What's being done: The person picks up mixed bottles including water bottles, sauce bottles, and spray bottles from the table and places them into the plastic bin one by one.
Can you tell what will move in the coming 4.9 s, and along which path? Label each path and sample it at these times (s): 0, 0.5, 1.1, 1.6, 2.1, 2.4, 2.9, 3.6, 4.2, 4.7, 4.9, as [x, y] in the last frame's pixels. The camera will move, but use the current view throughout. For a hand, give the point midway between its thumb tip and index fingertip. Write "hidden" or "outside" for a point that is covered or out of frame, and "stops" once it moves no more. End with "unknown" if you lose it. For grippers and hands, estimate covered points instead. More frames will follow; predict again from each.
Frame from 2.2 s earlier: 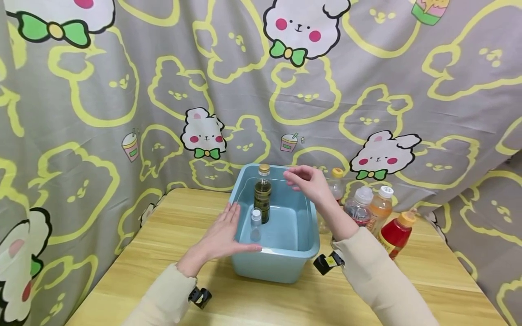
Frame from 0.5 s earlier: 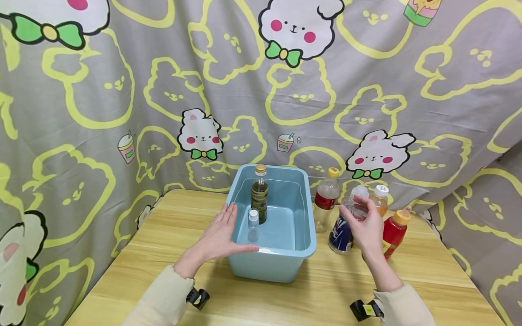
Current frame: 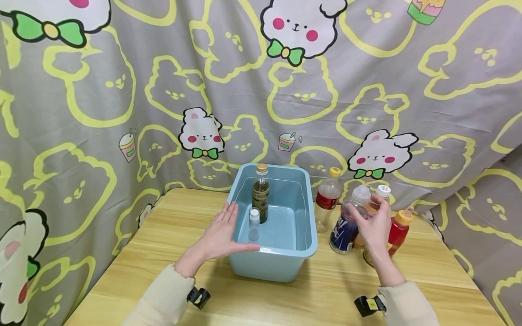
clear bottle with blue label: [348, 223] [348, 223] [348, 224] [348, 223] [348, 223] [346, 225] [346, 224] [348, 221] [348, 214] [333, 201] [325, 201]
right hand: [363, 202] [364, 199] [363, 196] [362, 196] [361, 195] [362, 194] [363, 193] [366, 184] [371, 166] [359, 150] [347, 148]

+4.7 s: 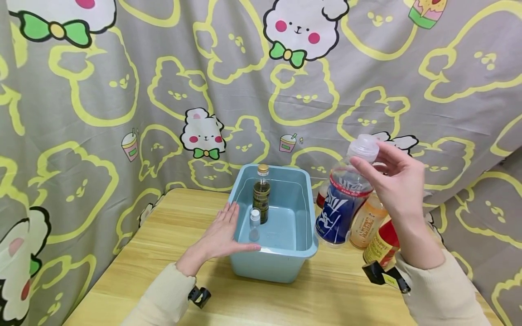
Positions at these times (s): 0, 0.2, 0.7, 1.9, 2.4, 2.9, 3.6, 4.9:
clear bottle with blue label: [343, 196] [335, 195] [313, 194] [273, 214] [261, 221] [254, 225] [251, 229] [251, 229]
right hand: [360, 151] [349, 149] [324, 147] [275, 180] [259, 191] [252, 199] [248, 206] [249, 211]

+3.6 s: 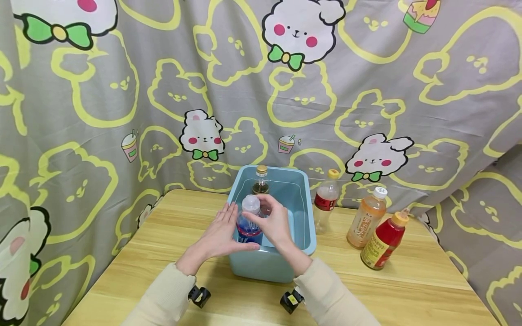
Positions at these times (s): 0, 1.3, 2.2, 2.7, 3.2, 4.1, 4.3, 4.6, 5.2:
right hand: [247, 206] [248, 211] [274, 209] [295, 207] [313, 202] [333, 185] [334, 184] [334, 181] [334, 177]

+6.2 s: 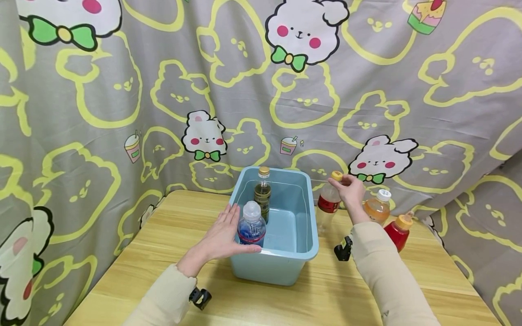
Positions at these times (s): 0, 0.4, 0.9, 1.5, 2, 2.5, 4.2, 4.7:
empty cola bottle with red label and yellow cap: [329, 202] [330, 198] [331, 193] [337, 181] [341, 168] [332, 159] [293, 178] [290, 186]
right hand: [337, 179] [339, 173] [339, 166] [346, 150] [352, 134] [345, 123] [299, 148] [295, 159]

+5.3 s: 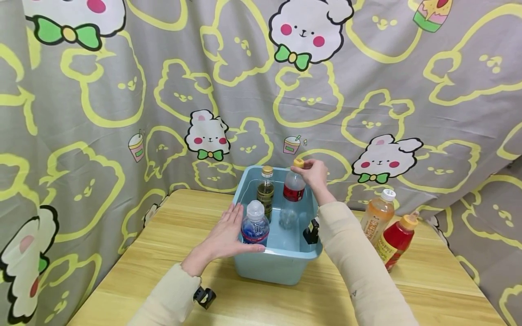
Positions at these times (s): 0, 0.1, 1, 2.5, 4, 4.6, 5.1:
right hand: [298, 167] [298, 168] [297, 174] [304, 164] [341, 194] [355, 212] [373, 225]

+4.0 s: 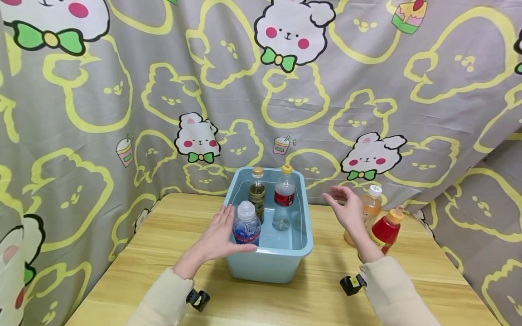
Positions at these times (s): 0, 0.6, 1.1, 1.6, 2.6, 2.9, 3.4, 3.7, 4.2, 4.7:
right hand: [329, 192] [342, 209] [360, 220] [377, 229] [401, 227] [400, 225] [397, 223] [395, 221] stops

